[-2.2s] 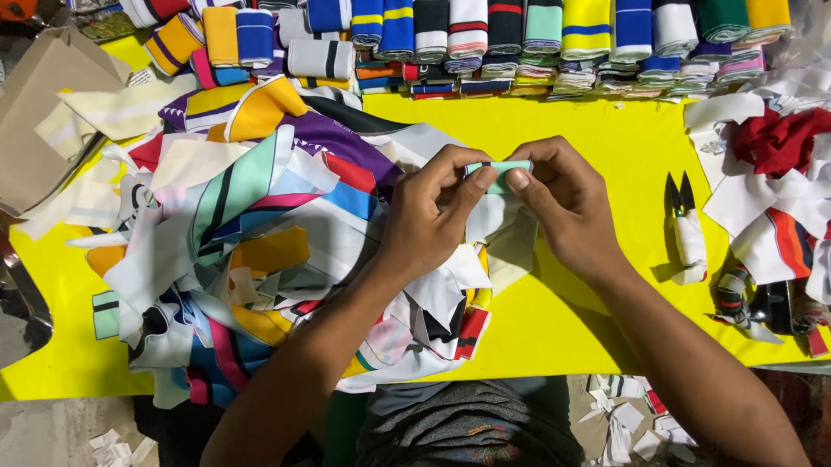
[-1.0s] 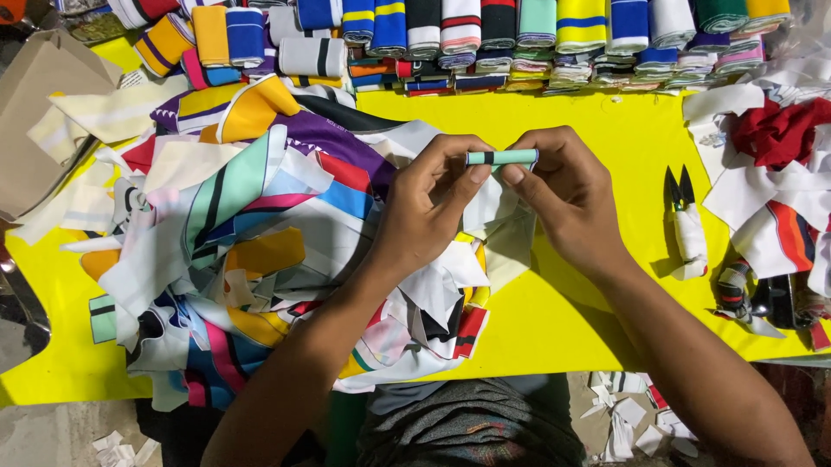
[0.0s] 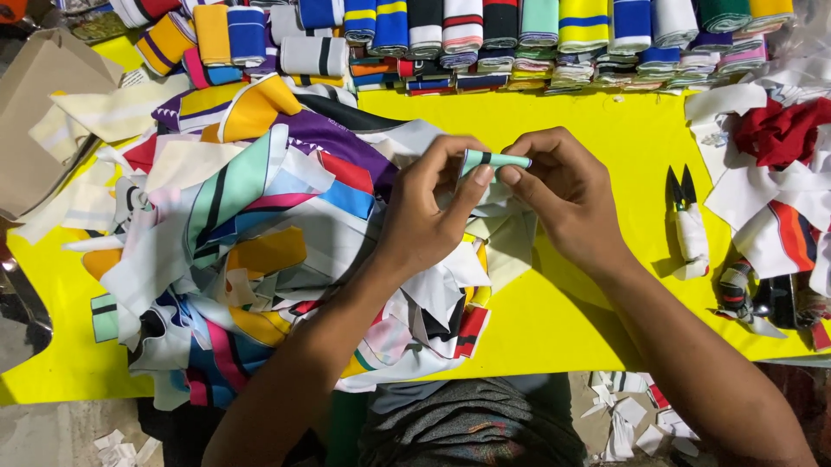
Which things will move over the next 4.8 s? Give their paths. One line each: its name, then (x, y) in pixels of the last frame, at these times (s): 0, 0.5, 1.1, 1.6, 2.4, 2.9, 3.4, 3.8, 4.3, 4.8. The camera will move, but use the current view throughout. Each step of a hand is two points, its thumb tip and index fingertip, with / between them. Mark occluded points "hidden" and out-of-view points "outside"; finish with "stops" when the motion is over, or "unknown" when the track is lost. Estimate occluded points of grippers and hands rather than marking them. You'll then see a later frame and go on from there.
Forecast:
mint green fabric strip with black stripe: (495, 162) (472, 162) (486, 161) (493, 160) (492, 167) (561, 85) (555, 115) (490, 156) (491, 161) (488, 163)
left hand: (484, 177)/(483, 152) (475, 165)/(471, 152) (482, 173)/(479, 156) (477, 173)/(476, 149) (503, 197)/(479, 142) (511, 222)/(518, 199) (500, 208)/(491, 178) (477, 169)/(475, 150) (473, 172)/(480, 153) (470, 173)/(473, 140)
right hand: (508, 172)/(508, 153) (504, 174)/(498, 149) (508, 172)/(509, 155) (514, 166)/(509, 142) (515, 169)/(515, 144) (607, 82)/(626, 59) (589, 110)/(599, 96) (508, 165)/(504, 145) (504, 176)/(497, 148) (518, 178)/(505, 147)

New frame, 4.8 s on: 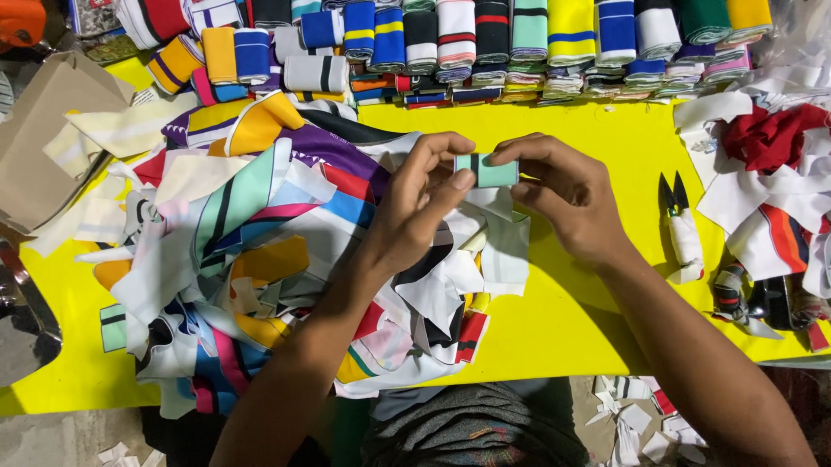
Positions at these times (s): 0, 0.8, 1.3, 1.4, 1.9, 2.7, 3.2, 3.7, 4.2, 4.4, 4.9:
left hand: (468, 179)/(470, 148) (474, 185)/(469, 174) (475, 172)/(475, 161) (474, 175)/(474, 162) (473, 184)/(472, 165) (473, 183)/(475, 167) (477, 181)/(477, 156) (475, 176)/(481, 160) stops
right hand: (515, 185)/(502, 155) (496, 189)/(485, 168) (502, 180)/(489, 161) (501, 183)/(490, 165) (505, 185)/(495, 162) (508, 181)/(494, 167) (505, 178)/(501, 157) (503, 177)/(494, 158) (507, 176)/(496, 161) (501, 184)/(492, 162) (509, 177)/(499, 161)

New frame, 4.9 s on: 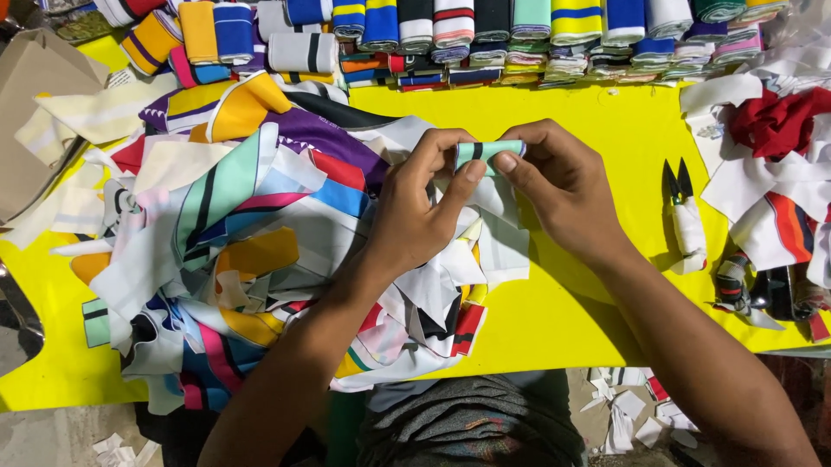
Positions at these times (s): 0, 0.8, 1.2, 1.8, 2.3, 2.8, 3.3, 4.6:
mint green fabric strip with black stripe: (490, 153) (490, 152) (492, 157) (476, 166) (480, 156) (488, 149) stops
left hand: (477, 167)/(476, 149) (471, 165)/(476, 142) (442, 156)/(471, 128) (482, 172)/(476, 140) (479, 164)/(475, 148) (468, 166)/(473, 140) stops
right hand: (509, 164)/(498, 147) (505, 170)/(500, 145) (522, 167)/(516, 143) (502, 174)/(497, 157) (500, 167)/(497, 144) (511, 158)/(510, 131) (513, 158)/(503, 138) (497, 165)/(493, 142)

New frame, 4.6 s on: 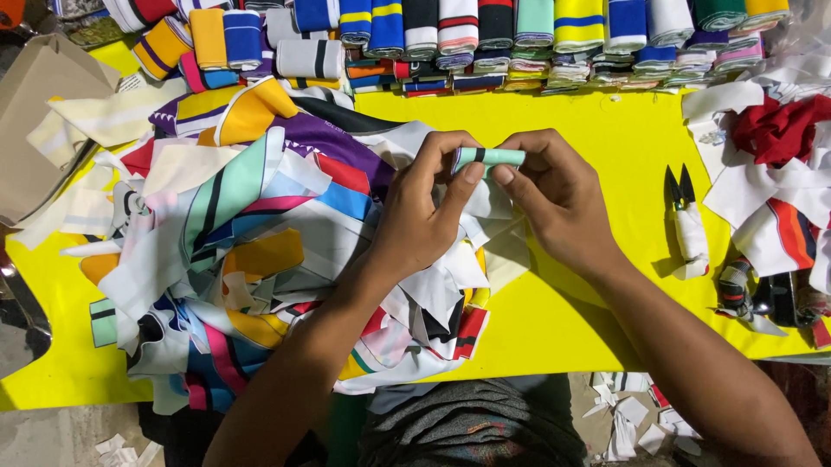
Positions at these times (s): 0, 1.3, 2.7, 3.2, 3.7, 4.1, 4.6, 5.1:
left hand: (471, 169)/(475, 150) (489, 185)/(475, 117) (469, 165)/(479, 145) (470, 169)/(468, 127) (472, 169)/(473, 152) (480, 166)/(478, 148) (466, 164)/(463, 136) (492, 181)/(487, 162)
right hand: (499, 171)/(495, 147) (501, 177)/(494, 155) (506, 163)/(496, 134) (502, 169)/(494, 145) (502, 167)/(491, 151) (505, 170)/(494, 145) (504, 172)/(490, 157) (509, 158)/(526, 110)

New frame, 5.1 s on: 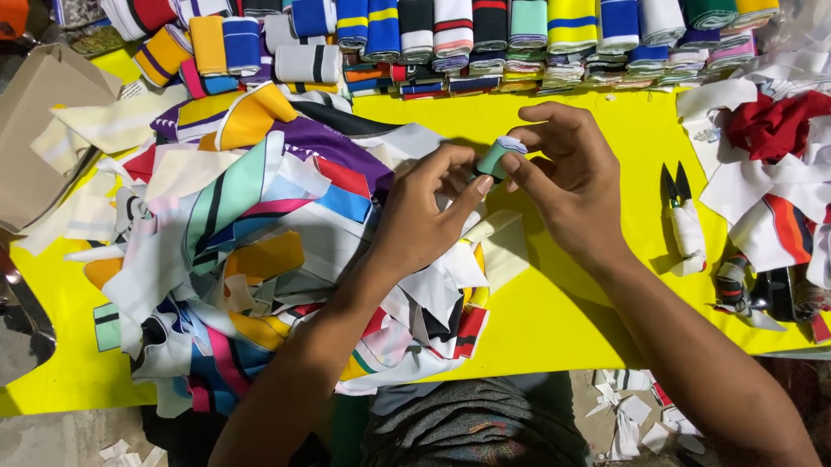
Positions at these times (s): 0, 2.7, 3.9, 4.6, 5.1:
yellow fabric strip with pale backing: (503, 250) (503, 250) (561, 203) (573, 168) (468, 201)
left hand: (490, 181)/(485, 163) (523, 94)/outside (464, 168)/(463, 146) (496, 201)/(495, 197) (440, 171)/(449, 157)

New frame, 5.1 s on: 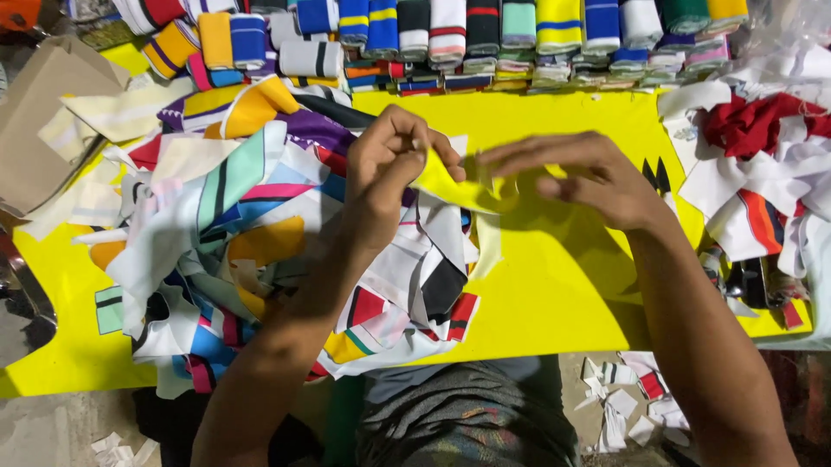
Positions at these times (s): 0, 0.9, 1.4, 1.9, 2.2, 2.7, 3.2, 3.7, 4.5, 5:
yellow fabric strip with pale backing: (454, 188) (485, 177) (483, 167) (482, 166) (479, 153) (485, 150) (483, 149) (493, 170) (489, 152) (492, 161)
left hand: (429, 162)/(438, 149) (487, 156)/(471, 129) (471, 173)/(477, 147) (476, 174)/(484, 159) (476, 170)/(472, 137) (471, 166)/(465, 140) (472, 166)/(467, 151) (454, 161)/(472, 153) (477, 171)/(468, 125) (467, 167)/(474, 149)
right hand: (537, 194)/(490, 179) (506, 163)/(493, 154) (509, 167)/(504, 149) (511, 160)/(506, 146) (498, 163)/(496, 138) (504, 160)/(503, 147) (503, 162)/(498, 149) (518, 162)/(503, 153) (504, 165)/(502, 151) (510, 169)/(504, 150)

